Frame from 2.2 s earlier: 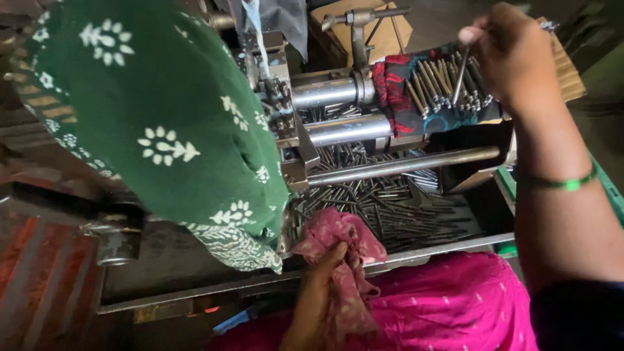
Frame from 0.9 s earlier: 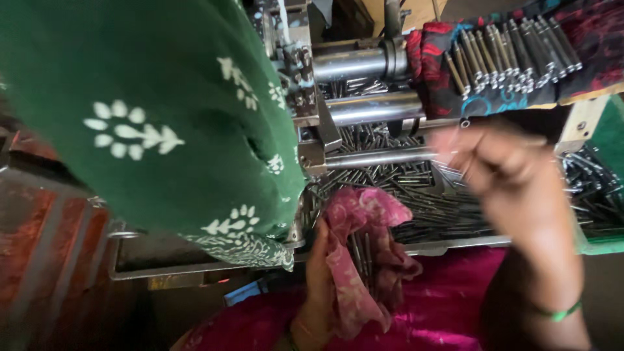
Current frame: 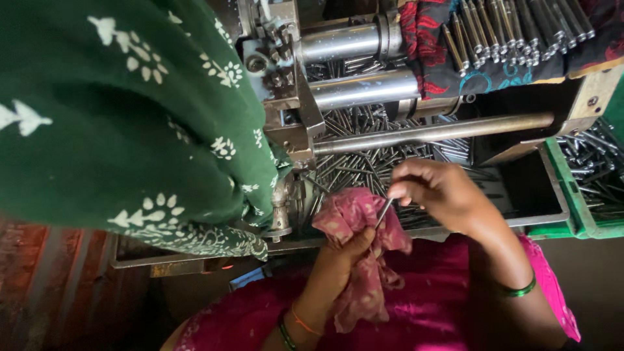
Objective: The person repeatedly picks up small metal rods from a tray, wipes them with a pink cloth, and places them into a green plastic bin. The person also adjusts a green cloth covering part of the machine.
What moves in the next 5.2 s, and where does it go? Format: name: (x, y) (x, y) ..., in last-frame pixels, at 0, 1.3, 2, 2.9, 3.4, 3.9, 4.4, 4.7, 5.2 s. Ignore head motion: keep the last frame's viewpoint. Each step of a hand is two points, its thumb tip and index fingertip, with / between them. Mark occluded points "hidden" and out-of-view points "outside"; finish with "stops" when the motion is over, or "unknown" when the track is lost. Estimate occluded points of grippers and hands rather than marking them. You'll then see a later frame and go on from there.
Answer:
pink cloth: (363, 249) (332, 244) (332, 234) (320, 238) (325, 237) stops
small metal rod: (383, 213) (360, 219) (370, 200) (361, 217) (355, 226) (356, 211) stops
left hand: (368, 232)/(371, 220) (327, 239)/(344, 228) (321, 232)/(338, 219) (322, 237)/(339, 220) (326, 243)/(347, 222) (319, 239)/(337, 227) (317, 240)/(334, 229) (319, 239)/(342, 233) (319, 239)/(334, 221)
right hand: (392, 191)/(390, 188) (363, 191)/(353, 201) (371, 185)/(370, 195) (352, 221)/(347, 237) (356, 202)/(346, 221) (359, 189)/(347, 201) (358, 186)/(345, 197) stops

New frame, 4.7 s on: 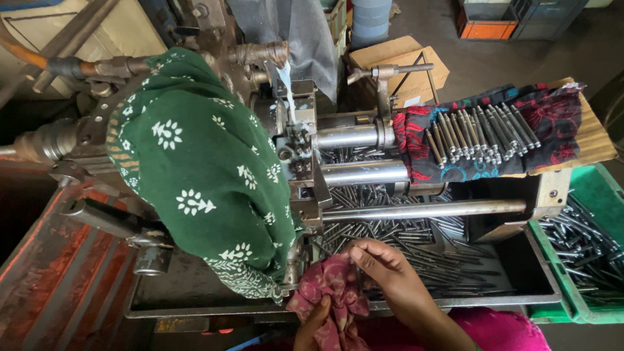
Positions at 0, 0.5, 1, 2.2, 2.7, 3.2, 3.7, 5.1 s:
pink cloth: (330, 297) (331, 296) (336, 295) (332, 294) (333, 294) (331, 292) (331, 296) (349, 282)
small metal rod: (355, 270) (354, 271) (346, 155) (311, 120) (320, 116) (314, 116) hidden hidden
left hand: (324, 300)/(346, 295) (324, 298)/(338, 283) (326, 294)/(339, 279) (323, 295)/(333, 279) (326, 292)/(336, 278) (323, 294)/(339, 278) (325, 293)/(339, 276) (342, 266)/(353, 275)
right hand: (357, 253)/(348, 259) (357, 252)/(346, 258) (351, 166)/(350, 159) (334, 118)/(331, 124) (347, 108)/(339, 102) (337, 112)/(326, 107) (315, 121)/(298, 114) (374, 278)/(375, 263)

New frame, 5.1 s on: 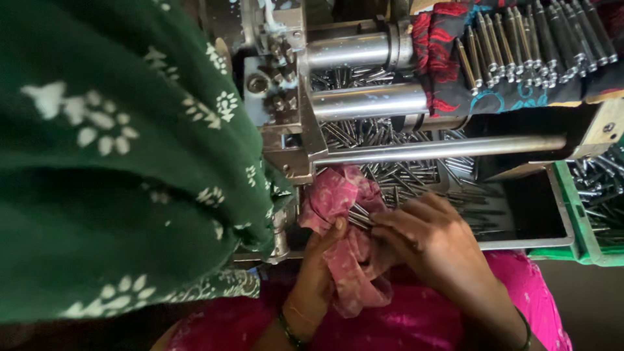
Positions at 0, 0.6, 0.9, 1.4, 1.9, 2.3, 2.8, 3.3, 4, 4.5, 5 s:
pink cloth: (346, 234) (336, 235) (335, 239) (340, 236) (343, 235) (341, 239) (341, 242) (335, 240) (338, 247) stops
bunch of small metal rods: (361, 216) (347, 220) (348, 210) (351, 219) (354, 228) (347, 223) (349, 221) (352, 227) (370, 208) (384, 201) (407, 183)
left hand: (338, 216)/(351, 226) (327, 220)/(331, 213) (340, 225)/(348, 217) (353, 227)/(352, 222) (335, 225)/(345, 217) (329, 229)/(342, 216) (326, 223)/(349, 234) (331, 224)/(338, 229) (332, 229)/(340, 212) (326, 223)/(343, 214) (330, 227)/(350, 217)
right hand: (377, 233)/(378, 216) (360, 247)/(365, 220) (359, 237)/(360, 213) (368, 252)/(369, 239) (376, 237)/(369, 222) (371, 249)/(371, 227) (364, 246)/(365, 218) (358, 248)/(355, 220) (389, 208)/(380, 193) (415, 198)/(405, 183) (436, 186)/(431, 169)

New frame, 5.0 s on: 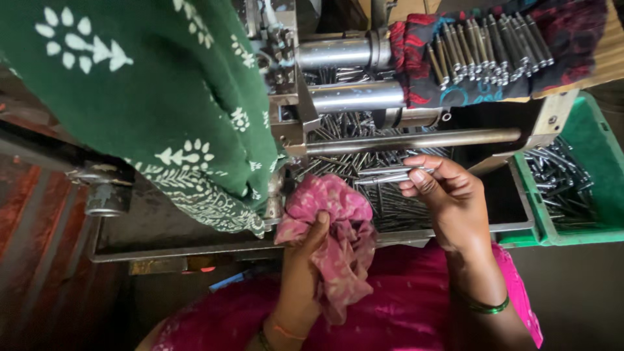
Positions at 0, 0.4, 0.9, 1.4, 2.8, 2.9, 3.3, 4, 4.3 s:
pink cloth: (331, 236) (328, 260) (331, 252) (333, 248) (334, 254) (333, 253) (336, 251) (240, 237) (166, 225)
bunch of small metal rods: (390, 175) (434, 145) (497, 26) (525, 27) hidden hidden hidden hidden hidden
small metal rod: hidden hidden hidden hidden hidden hidden (471, 10) (362, 174) (369, 170)
left hand: (322, 214)/(340, 207) (325, 237)/(324, 227) (326, 245)/(324, 231) (325, 243)/(330, 229) (327, 240)/(337, 236) (320, 247)/(331, 234) (322, 240)/(329, 232) (230, 256)/(223, 255) (201, 213)/(176, 201)
right hand: (415, 176)/(410, 162) (462, 153)/(461, 142) (521, 41)/(519, 28) (574, 9)/outside (437, 37)/(452, 34) (442, 37)/(452, 28) (461, 26)/(475, 8) (367, 182)/(363, 172) (373, 177)/(368, 169)

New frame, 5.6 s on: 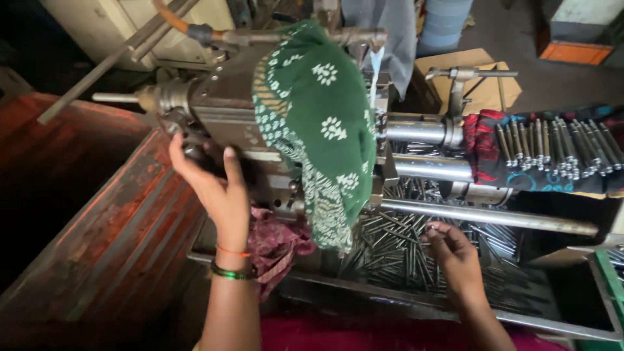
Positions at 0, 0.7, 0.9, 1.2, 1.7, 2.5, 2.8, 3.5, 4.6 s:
small metal rod: (430, 227) (422, 227) (420, 226) (416, 229) (417, 228) (415, 229) (428, 209) (375, 109) (383, 109)
left hand: (228, 148)/(176, 131) (429, 327)/(450, 316) (404, 272)/(406, 260) (388, 264)/(365, 263) (385, 263)/(361, 263) (384, 261)/(361, 263) (383, 260)/(358, 262) stops
right hand: (434, 234)/(429, 227) (426, 234)/(421, 225) (426, 235)/(420, 226) (420, 236)/(415, 228) (418, 238)/(412, 229) (415, 236)/(411, 229) (425, 214)/(425, 208) (380, 107)/(382, 111) (411, 105)/(402, 101)

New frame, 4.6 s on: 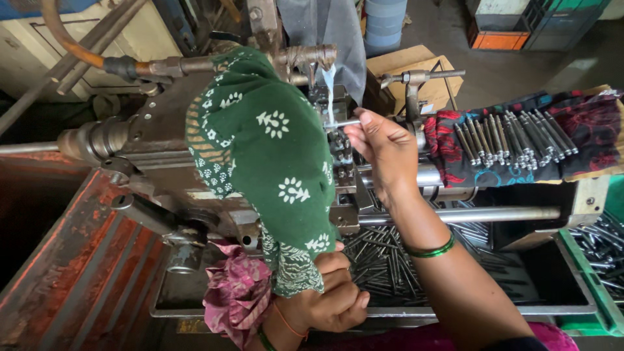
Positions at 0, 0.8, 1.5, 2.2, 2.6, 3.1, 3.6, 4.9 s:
left hand: (365, 292)/(340, 300) (366, 289)/(341, 298) (368, 285)/(342, 294) (368, 279)/(345, 293) stops
right hand: (368, 118)/(359, 113) (377, 176)/(379, 140) (419, 223)/(429, 215) (418, 225)/(429, 215) (419, 224)/(430, 216) (419, 224)/(429, 214) stops

